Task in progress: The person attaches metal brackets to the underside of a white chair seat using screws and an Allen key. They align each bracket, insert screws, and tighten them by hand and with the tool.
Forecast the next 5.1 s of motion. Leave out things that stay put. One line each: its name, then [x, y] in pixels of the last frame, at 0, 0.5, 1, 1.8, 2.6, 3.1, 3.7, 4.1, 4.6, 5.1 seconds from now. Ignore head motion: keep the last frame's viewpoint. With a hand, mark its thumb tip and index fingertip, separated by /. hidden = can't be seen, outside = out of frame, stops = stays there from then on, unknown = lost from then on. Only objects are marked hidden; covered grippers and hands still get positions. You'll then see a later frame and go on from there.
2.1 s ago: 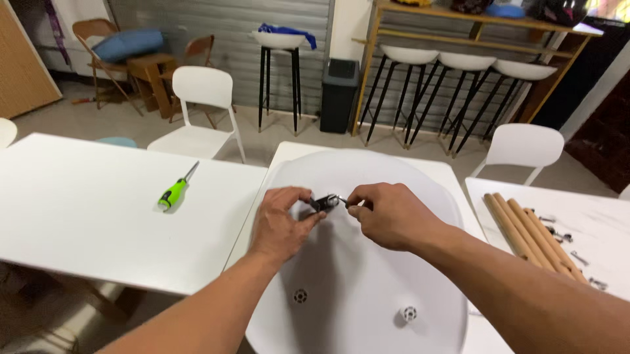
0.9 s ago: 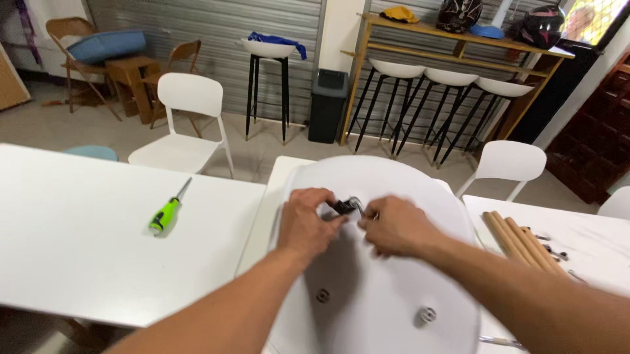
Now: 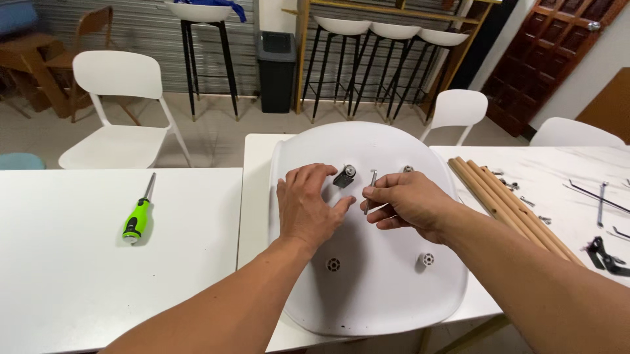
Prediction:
silver Allen key: [371, 187] [457, 211] outside outside outside outside outside [571, 17] outside outside
left hand: [350, 203]/[334, 176] [435, 191]/[429, 163] outside outside outside outside outside [572, 14]/[569, 16] outside outside
right hand: [367, 189]/[366, 200] [455, 213]/[450, 222] outside outside outside outside outside [573, 20]/[569, 23] outside outside

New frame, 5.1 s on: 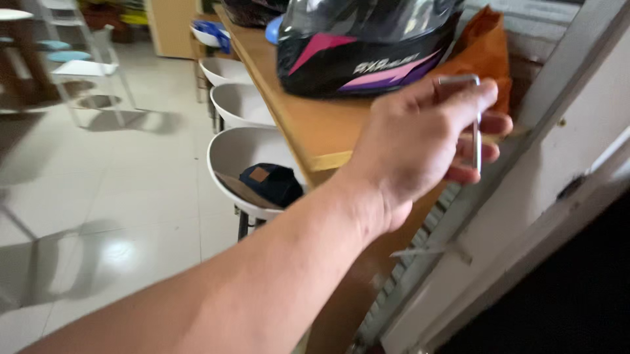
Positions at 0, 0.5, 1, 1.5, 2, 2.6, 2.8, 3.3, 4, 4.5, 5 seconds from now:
silver Allen key: [476, 120] [521, 141] [316, 102] outside outside outside outside outside outside outside outside
left hand: [493, 84]/[499, 91] [539, 118]/[531, 128] [314, 73]/[316, 80] outside outside outside outside outside outside outside outside
right hand: [459, 110]/[454, 118] [470, 127]/[464, 135] [403, 74]/[390, 84] outside outside outside outside outside outside outside outside

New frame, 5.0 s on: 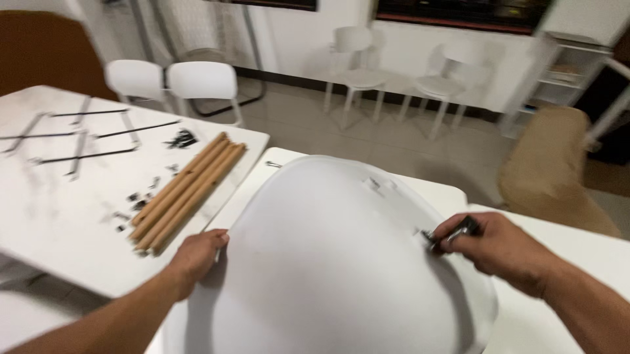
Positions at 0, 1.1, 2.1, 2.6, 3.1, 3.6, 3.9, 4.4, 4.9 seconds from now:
silver Allen key: [458, 232] [451, 285] [480, 320] [452, 268] [425, 251] [411, 261] [412, 259] [404, 263] [416, 263]
white plastic chair seat: [337, 267] [344, 278] [361, 275] [376, 279] [378, 286] stops
black metal bracket with screw: [455, 232] [437, 277] [398, 250] [380, 254] [385, 248] stops
left hand: [224, 236]/[228, 234] [341, 238]/[331, 197] [398, 266]/[390, 261] [372, 279]/[373, 261] [376, 273]/[381, 254] [378, 274]/[380, 250] [379, 272]/[379, 252] [375, 273]/[376, 252] [374, 273]/[377, 249]
right hand: [447, 248]/[437, 240] [411, 282]/[417, 278] [484, 330]/[474, 323] [458, 278]/[447, 282] [437, 264]/[423, 262] [426, 272]/[414, 272] [423, 268]/[404, 256] [415, 277]/[403, 274] [428, 279]/[415, 272]

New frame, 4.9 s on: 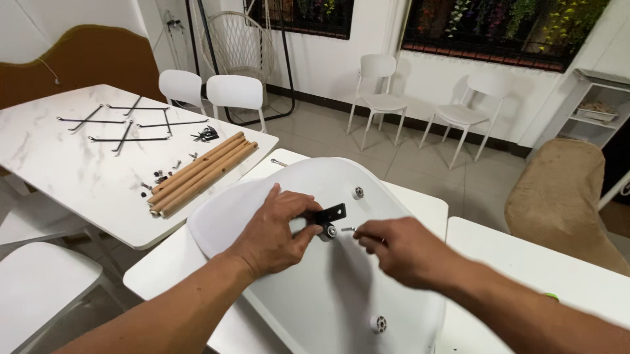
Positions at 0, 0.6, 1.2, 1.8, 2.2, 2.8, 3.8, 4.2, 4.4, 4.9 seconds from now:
silver Allen key: [352, 230] [347, 228] [342, 245] [346, 226] [346, 227] [344, 223] [340, 235] [338, 254] [342, 252] [352, 235]
right hand: [358, 242]/[353, 240] [364, 235]/[350, 233] [343, 241]/[332, 255] [352, 234]/[354, 243] [372, 234]/[348, 236] [356, 223]/[336, 226] [343, 228]/[342, 255] [343, 239]/[330, 259] [343, 239]/[333, 258] [349, 245]/[344, 270]

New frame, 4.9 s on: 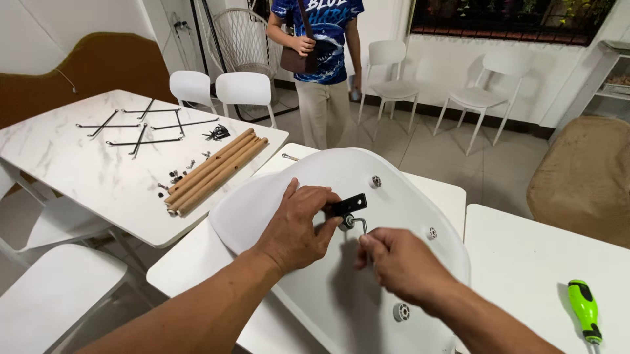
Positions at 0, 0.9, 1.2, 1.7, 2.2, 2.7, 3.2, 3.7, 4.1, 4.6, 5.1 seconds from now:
silver Allen key: [364, 228] [368, 210] [369, 211] [370, 211] [367, 209] [366, 213] [366, 218] [367, 218] [396, 201] [421, 139] [240, 115]
left hand: [335, 224]/[338, 207] [340, 219]/[342, 202] [341, 217]/[344, 203] [341, 219]/[345, 204] [340, 218]/[343, 204] [341, 218]/[343, 205] [340, 214]/[342, 197] [341, 218]/[344, 203] [341, 216]/[344, 204] [301, 184]/[306, 172] [191, 149]/[194, 149]
right hand: [361, 238]/[357, 263] [379, 216]/[373, 219] [387, 221]/[372, 216] [388, 219]/[368, 213] [386, 212]/[361, 208] [374, 216]/[369, 214] [366, 215]/[373, 238] [367, 225]/[376, 249] [393, 211]/[391, 232] [414, 136]/[414, 139] [232, 117]/[240, 115]

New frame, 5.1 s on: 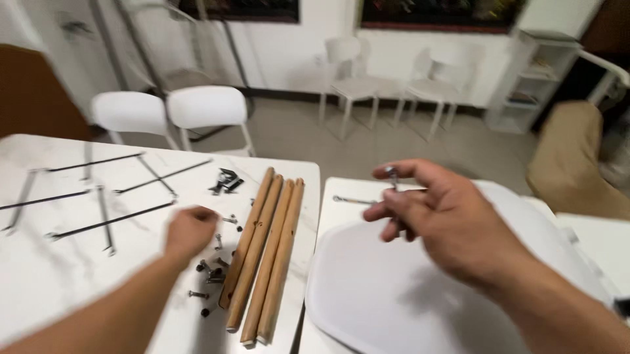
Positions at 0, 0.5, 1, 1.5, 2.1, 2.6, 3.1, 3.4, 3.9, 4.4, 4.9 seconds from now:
silver Allen key: [395, 187] [384, 294] [354, 263] [408, 305] outside outside outside outside outside outside outside
black metal bracket with screw: hidden [220, 183] [220, 189] [255, 184] outside outside outside outside [586, 212] [578, 209] [578, 213]
left hand: [216, 216]/[216, 214] [213, 173]/[210, 177] [215, 179]/[214, 181] [249, 181]/[254, 177] outside outside outside outside [592, 194]/[576, 188] [576, 201]/[569, 194] [579, 208]/[573, 197]
right hand: [393, 195]/[382, 183] [380, 291]/[377, 282] [354, 270]/[347, 263] [406, 304]/[396, 296] outside outside outside outside [606, 227]/[601, 229] [599, 224]/[600, 231] [598, 230]/[594, 238]

